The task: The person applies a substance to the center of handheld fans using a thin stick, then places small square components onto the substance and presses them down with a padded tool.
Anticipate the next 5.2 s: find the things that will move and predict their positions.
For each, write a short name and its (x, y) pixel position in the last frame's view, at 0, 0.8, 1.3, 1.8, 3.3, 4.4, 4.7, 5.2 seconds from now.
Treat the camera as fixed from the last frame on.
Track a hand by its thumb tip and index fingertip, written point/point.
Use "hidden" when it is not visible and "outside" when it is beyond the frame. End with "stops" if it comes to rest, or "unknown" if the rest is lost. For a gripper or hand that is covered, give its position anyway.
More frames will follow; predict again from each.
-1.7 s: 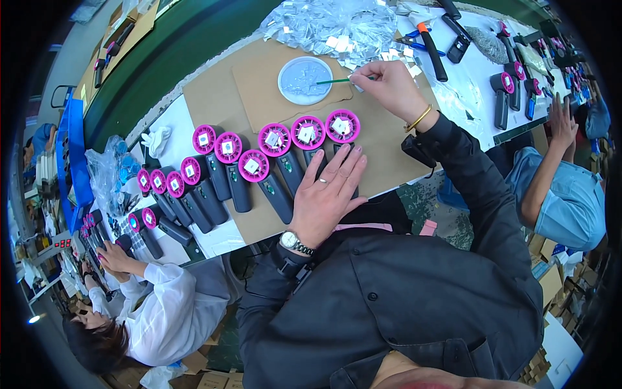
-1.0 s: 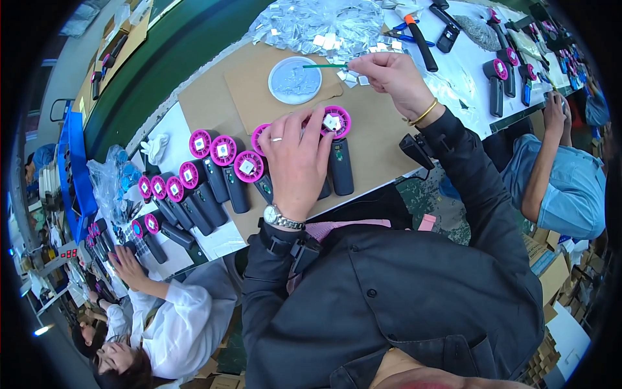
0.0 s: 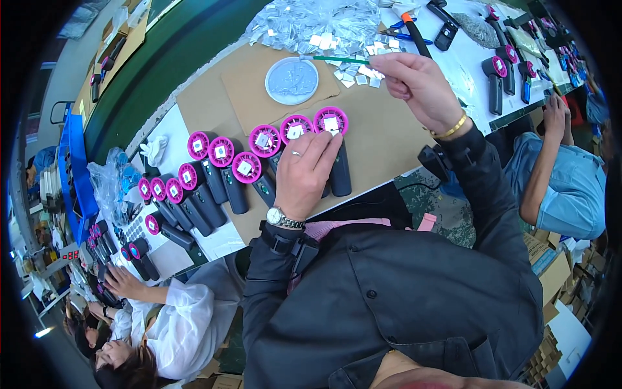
thin green stick: (338, 59) (355, 135) (357, 136) (359, 144) (324, 69) (333, 55) (340, 130) (319, 141)
white square chip: (295, 131) (295, 131) (295, 131) (295, 131) (299, 129) (301, 142) stops
left hand: (327, 158)/(338, 134) (325, 159)/(331, 141) (323, 156)/(329, 141) (324, 149)/(324, 139) (302, 145)/(302, 129) (297, 163)/(303, 141) stops
right hand: (379, 61)/(367, 66) (393, 155)/(375, 142) (397, 153)/(385, 141) (400, 159)/(387, 154) (337, 67)/(340, 64) (372, 57)/(362, 62) (369, 133)/(363, 119) (358, 155)/(339, 149)

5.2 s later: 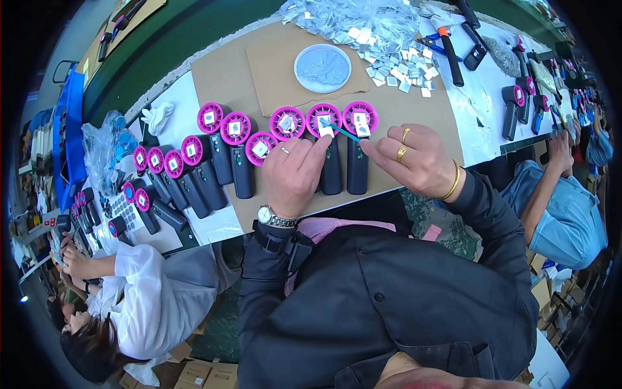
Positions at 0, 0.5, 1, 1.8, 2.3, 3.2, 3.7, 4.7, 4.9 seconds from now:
thin green stick: (346, 134) (355, 137) (354, 140) (356, 61) (350, 61) (361, 46) (354, 65) (312, 136) (319, 139)
white square chip: (287, 124) (287, 124) (287, 124) (289, 124) (290, 126) (293, 131) (295, 133) stops
left hand: (320, 151)/(327, 136) (317, 148)/(322, 136) (320, 142)/(318, 136) (286, 133)/(284, 122) (294, 140)/(293, 121) (287, 154)/(296, 133) (289, 155)/(296, 135) (291, 152)/(292, 140) (291, 149)/(289, 139)
right hand: (382, 155)/(366, 146) (394, 153)/(382, 139) (393, 155)/(382, 148) (375, 64)/(378, 61) (368, 61)/(368, 57) (394, 51)/(385, 54) (399, 72)/(387, 74) (358, 156)/(332, 145) (365, 156)/(344, 145)

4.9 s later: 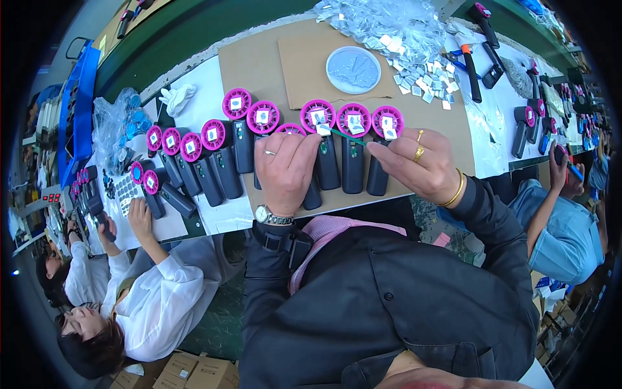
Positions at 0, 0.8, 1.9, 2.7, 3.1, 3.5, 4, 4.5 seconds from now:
thin green stick: (348, 137) (366, 133) (374, 67) (388, 68) (391, 60) (383, 73) (385, 65) (392, 55)
left hand: (315, 144)/(316, 134) (312, 141)/(310, 135) (296, 155)/(292, 138) (300, 153)/(293, 145) (295, 162)/(298, 146) stops
right hand: (389, 158)/(373, 145) (391, 140)/(387, 129) (393, 70)/(394, 66) (415, 75)/(411, 79) (419, 68)/(417, 75) (401, 73)/(402, 72) (410, 72)/(402, 73) (422, 63)/(424, 71)

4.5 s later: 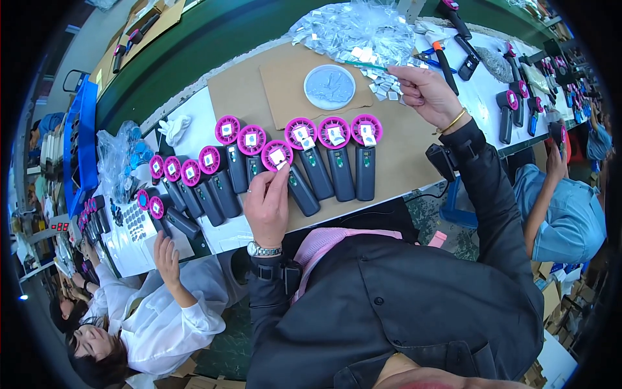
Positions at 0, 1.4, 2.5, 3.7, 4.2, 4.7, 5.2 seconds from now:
thin green stick: (364, 65) (295, 166) (352, 123) (367, 101) stops
black handheld fan with pink head: (366, 157) (366, 157) (366, 157) (366, 157) (366, 157) (375, 171) (378, 177)
small silver square plate: hidden hidden hidden (421, 104) (425, 105) (385, 141) (372, 151)
left hand: (285, 180)/(286, 165) (288, 182)/(285, 172) (285, 178)/(271, 180) (333, 170)/(320, 141) (362, 160)/(355, 114) (369, 164)/(360, 114) (371, 170)/(357, 122)
right hand: (393, 68)/(396, 75) (342, 182)/(315, 173) (376, 136)/(368, 123) (423, 108)/(429, 108) (423, 109)/(428, 105) (389, 143)/(387, 136) (376, 147)/(371, 142)

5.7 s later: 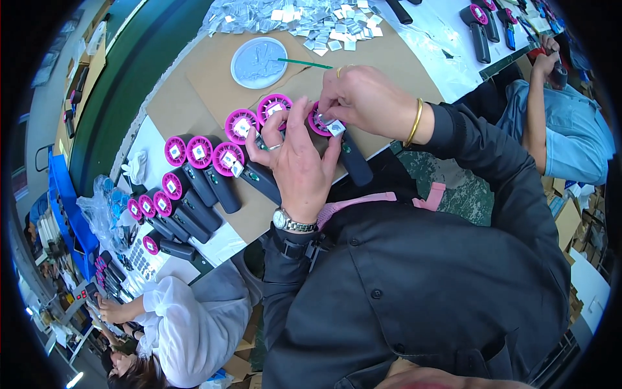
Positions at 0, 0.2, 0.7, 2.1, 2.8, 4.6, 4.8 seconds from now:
small silver square plate: hidden hidden hidden (319, 66) (274, 112) stops
left hand: (334, 137)/(304, 96) (334, 136)/(309, 101) (335, 135)/(313, 106) (287, 136)/(251, 105) (286, 125)/(241, 89) (255, 145)/(227, 128) (261, 146)/(227, 127)
right hand: (330, 112)/(327, 105) (326, 108)/(332, 101) (330, 112)/(335, 98) (328, 59)/(324, 51) (277, 101)/(278, 97) (364, 31)/(369, 29) (367, 31)/(371, 27)

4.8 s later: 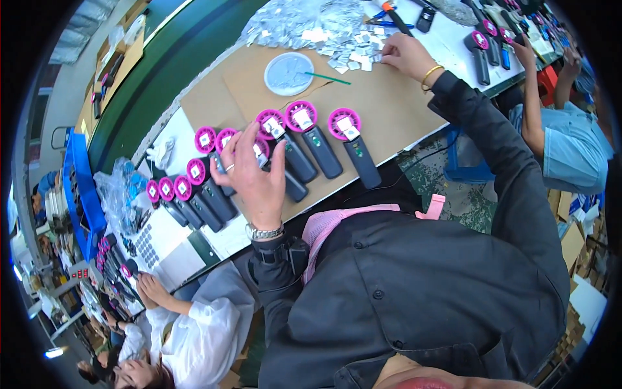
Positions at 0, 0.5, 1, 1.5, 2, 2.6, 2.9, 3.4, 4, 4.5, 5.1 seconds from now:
small silver square plate: (379, 58) (278, 110) (269, 125) (271, 125) (273, 125) (273, 125) (273, 125) hidden hidden hidden hidden
small silver square plate: hidden hidden hidden hidden hidden (380, 59) (301, 100) (257, 150) stops
left hand: (282, 146)/(256, 125) (282, 142)/(245, 108) (280, 140)/(240, 107) (279, 140)/(244, 106) (266, 154)/(228, 129) (257, 170)/(225, 150) (270, 170)/(231, 143) (273, 163)/(223, 135) (273, 162)/(222, 134) (272, 162)/(228, 133) (271, 161)/(232, 133)
right hand: (382, 57)/(385, 54) (283, 102)/(285, 94) (272, 117)/(272, 113) (276, 121)/(277, 109) (324, 47)/(330, 42) (384, 58)/(384, 54) (307, 89)/(303, 80) (258, 140)/(255, 137) (258, 142)/(257, 137) (262, 148)/(263, 132) (263, 148)/(259, 134)

